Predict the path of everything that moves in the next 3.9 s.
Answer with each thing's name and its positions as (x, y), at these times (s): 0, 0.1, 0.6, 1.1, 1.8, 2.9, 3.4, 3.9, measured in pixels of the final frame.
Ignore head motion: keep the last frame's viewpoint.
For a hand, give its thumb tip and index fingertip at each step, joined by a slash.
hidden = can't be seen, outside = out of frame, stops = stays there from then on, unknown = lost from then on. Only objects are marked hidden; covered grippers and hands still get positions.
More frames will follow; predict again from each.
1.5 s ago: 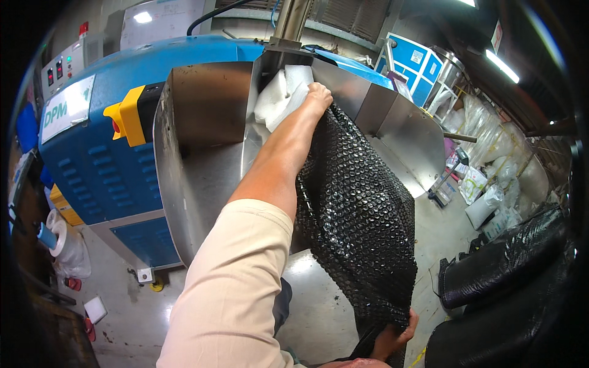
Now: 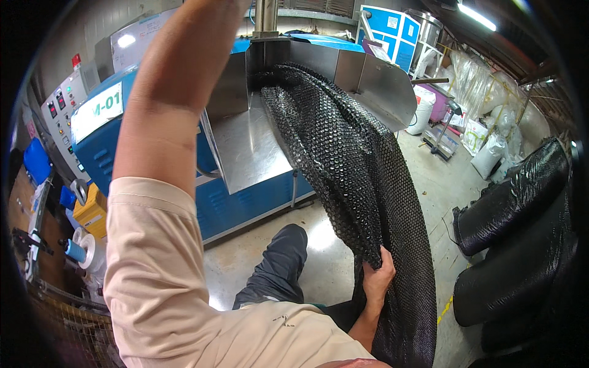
black bubble wrap sheet: (354, 170) (352, 170) (359, 166) (351, 158) (352, 154) (345, 147) (352, 151) (319, 143)
white foam block with handwriting: hidden hidden (316, 60) (310, 74) (307, 71) (303, 61) (311, 41) (393, 68)
left hand: outside outside (299, 57)/(297, 61) (297, 82)/(283, 78) (294, 78)/(278, 76) (292, 72)/(283, 74) (301, 51)/(287, 56) (363, 83)/(343, 60)
right hand: (367, 262)/(381, 246) (367, 262)/(381, 247) (382, 262)/(396, 248) (378, 257)/(391, 241) (376, 254)/(388, 239) (391, 247)/(407, 235) (364, 253)/(376, 238) (413, 209)/(434, 183)

